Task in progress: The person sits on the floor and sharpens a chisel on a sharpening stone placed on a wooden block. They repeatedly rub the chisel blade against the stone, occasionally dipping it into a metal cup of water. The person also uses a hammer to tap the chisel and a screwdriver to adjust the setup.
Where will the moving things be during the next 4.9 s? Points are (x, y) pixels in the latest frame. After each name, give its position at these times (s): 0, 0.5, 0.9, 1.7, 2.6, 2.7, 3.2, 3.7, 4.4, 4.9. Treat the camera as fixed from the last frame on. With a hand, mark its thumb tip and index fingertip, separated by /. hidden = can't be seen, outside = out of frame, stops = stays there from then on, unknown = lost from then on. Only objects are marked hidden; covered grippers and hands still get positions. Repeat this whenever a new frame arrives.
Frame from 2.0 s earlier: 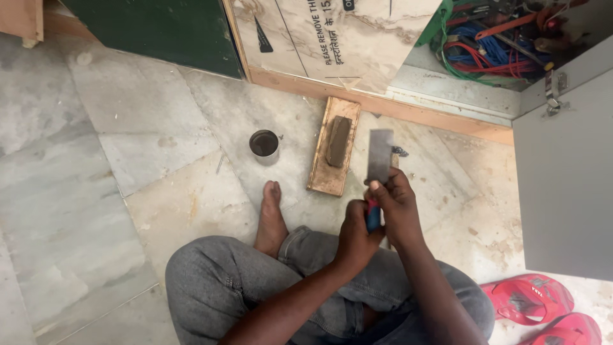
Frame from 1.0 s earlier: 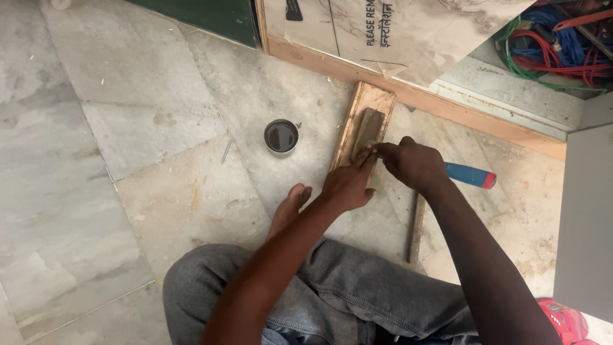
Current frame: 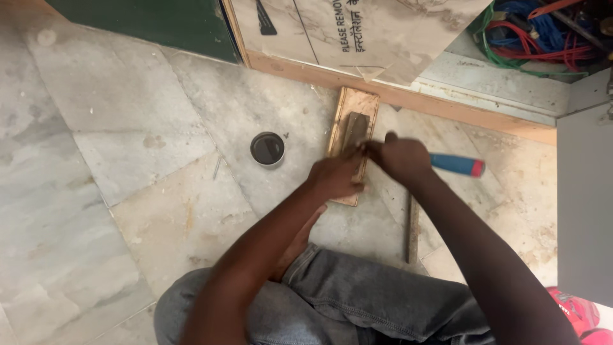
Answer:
chisel with blue and red handle: (434, 161) (434, 163) (436, 152) (436, 193) (435, 169) (435, 192) (440, 188) (439, 172) (436, 198) (439, 197)
left hand: (361, 190)/(362, 147) (364, 191)/(363, 145) (368, 182)/(365, 139) (365, 218)/(363, 168) (370, 190)/(367, 143) (363, 217)/(363, 166) (367, 211)/(364, 164) (365, 193)/(367, 147) (360, 218)/(361, 171) (363, 218)/(365, 171)
right hand: (368, 155)/(366, 145) (367, 157)/(367, 145) (370, 145)/(371, 134) (370, 182)/(367, 167) (371, 156)/(372, 143) (369, 180)/(368, 164) (371, 175)/(371, 161) (374, 160)/(374, 147) (371, 180)/(370, 167) (372, 179)/(373, 165)

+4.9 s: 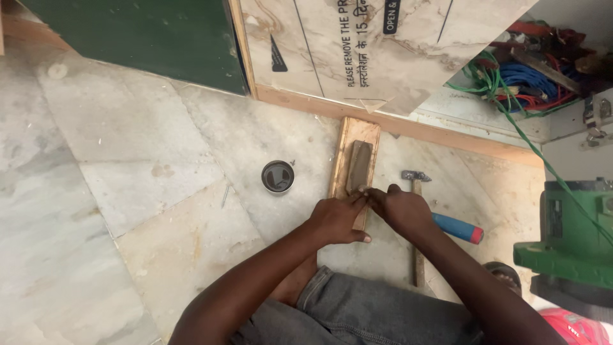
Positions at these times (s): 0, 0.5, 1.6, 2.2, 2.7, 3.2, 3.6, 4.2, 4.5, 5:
chisel with blue and red handle: (437, 220) (435, 224) (435, 225) (437, 222) (436, 225) (435, 222) (432, 183) (397, 251) (397, 258) (395, 261)
left hand: (365, 242)/(364, 196) (366, 238)/(366, 190) (365, 242)/(365, 194) (366, 241)/(364, 193) (369, 243)/(366, 193) (365, 238)/(364, 191) (372, 194)/(370, 153) (376, 216)/(374, 212) (380, 226)/(377, 223) (379, 230)/(374, 228)
right hand: (372, 203)/(372, 190) (370, 204)/(371, 190) (372, 205)/(371, 191) (373, 205)/(373, 191) (372, 210)/(370, 197) (372, 205)/(371, 190) (375, 165)/(378, 156) (416, 208)/(384, 214) (419, 218)/(385, 218) (416, 219)/(383, 222)

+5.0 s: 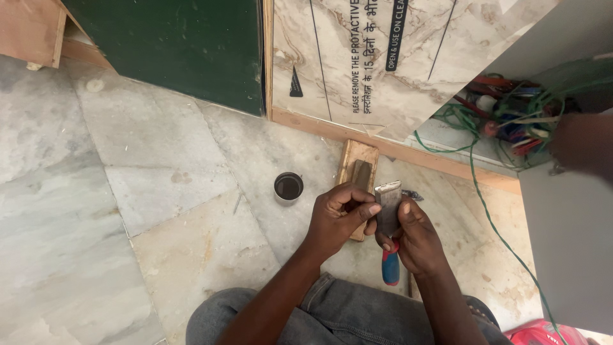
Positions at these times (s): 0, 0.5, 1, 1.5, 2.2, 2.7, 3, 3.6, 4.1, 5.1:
chisel with blue and red handle: (390, 240) (424, 209) (421, 207) (423, 201) (423, 206) (421, 205) (422, 200) (423, 228) (424, 227) (424, 219)
left hand: (376, 207)/(372, 207) (362, 216)/(360, 192) (363, 226)/(363, 189) (365, 224)/(365, 183) (361, 232)/(362, 191) (363, 229)/(363, 186) (369, 219)/(367, 180) (363, 246)/(364, 202) (365, 243)/(365, 199) (365, 239)/(366, 197)
right hand: (408, 202)/(380, 207) (372, 195)/(373, 184) (368, 196)/(367, 188) (369, 190)/(369, 183) (369, 196)/(367, 189) (369, 195)/(368, 187) (371, 190)/(369, 182) (370, 213)/(366, 200) (369, 211)/(367, 200) (371, 208)/(368, 197)

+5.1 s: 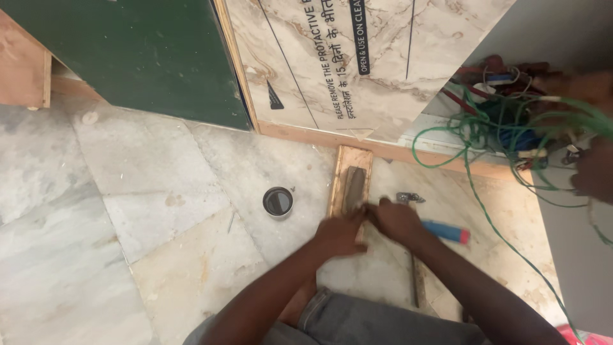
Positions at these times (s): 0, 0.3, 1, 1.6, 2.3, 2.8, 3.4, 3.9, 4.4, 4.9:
chisel with blue and red handle: (426, 227) (423, 198) (428, 222) (415, 211) (443, 336) outside outside (401, 296) (420, 258) (435, 276)
left hand: (364, 251)/(364, 207) (374, 218)/(366, 175) (368, 245)/(366, 197) (368, 188)/(355, 164) (427, 293)/(425, 287) (428, 330)/(426, 307) (411, 337)/(410, 333) (357, 249)/(358, 243) (328, 241)/(325, 235) (325, 240)/(322, 233)
right hand: (369, 218)/(366, 206) (370, 184)/(369, 175) (369, 209)/(370, 199) (397, 169)/(389, 168) (474, 293)/(425, 279) outside/(441, 312) outside/(445, 338) (382, 267)/(379, 247) (382, 248)/(364, 228) (385, 262)/(374, 243)

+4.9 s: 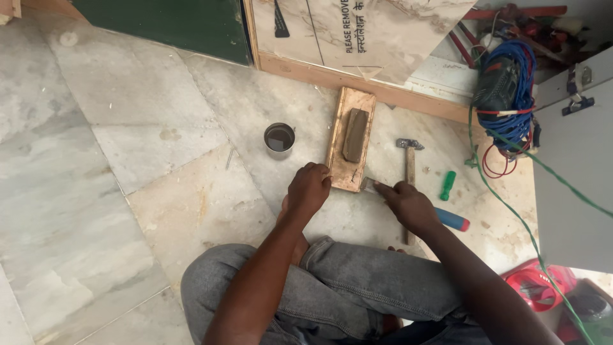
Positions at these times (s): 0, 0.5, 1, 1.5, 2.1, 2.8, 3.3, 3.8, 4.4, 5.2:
chisel with blue and red handle: (434, 213) (347, 148) (342, 136) (396, 135) (428, 167) (426, 170) (427, 168) (426, 176) (418, 165) (425, 159)
left hand: (329, 178)/(326, 172) (269, 154)/(252, 126) (263, 145)/(254, 122) (292, 138)/(289, 118) (370, 190)/(365, 151) (364, 195)/(363, 156) (365, 199)/(365, 157) (360, 199)/(362, 156) (357, 185)/(362, 144) (363, 186)/(367, 147)
right hand: (386, 202)/(377, 184) (320, 154)/(312, 130) (301, 153)/(292, 132) (346, 131)/(336, 117) (372, 161)/(373, 145) (368, 162)/(366, 152) (370, 162)/(367, 152) (369, 165)/(366, 153) (369, 154)/(369, 144) (371, 150)/(370, 144)

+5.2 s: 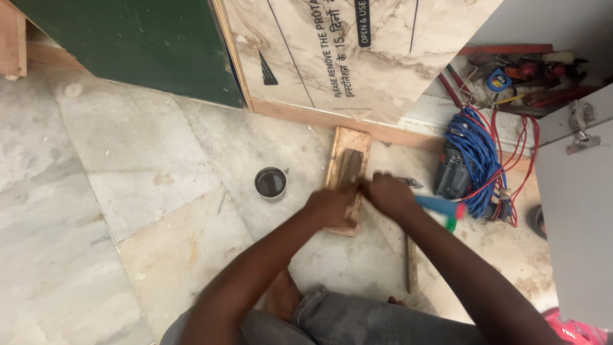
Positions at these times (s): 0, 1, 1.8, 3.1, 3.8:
chisel with blue and red handle: (419, 201) (417, 189) (416, 202) (414, 188) (419, 217)
left hand: (354, 231)/(358, 187) (355, 218)/(356, 171) (345, 228)/(355, 182) (357, 212)/(355, 178) (357, 248)/(356, 206)
right hand: (361, 192)/(360, 184) (360, 178)/(361, 170) (361, 191)/(360, 181) (358, 180)/(360, 174) (360, 211)/(357, 197)

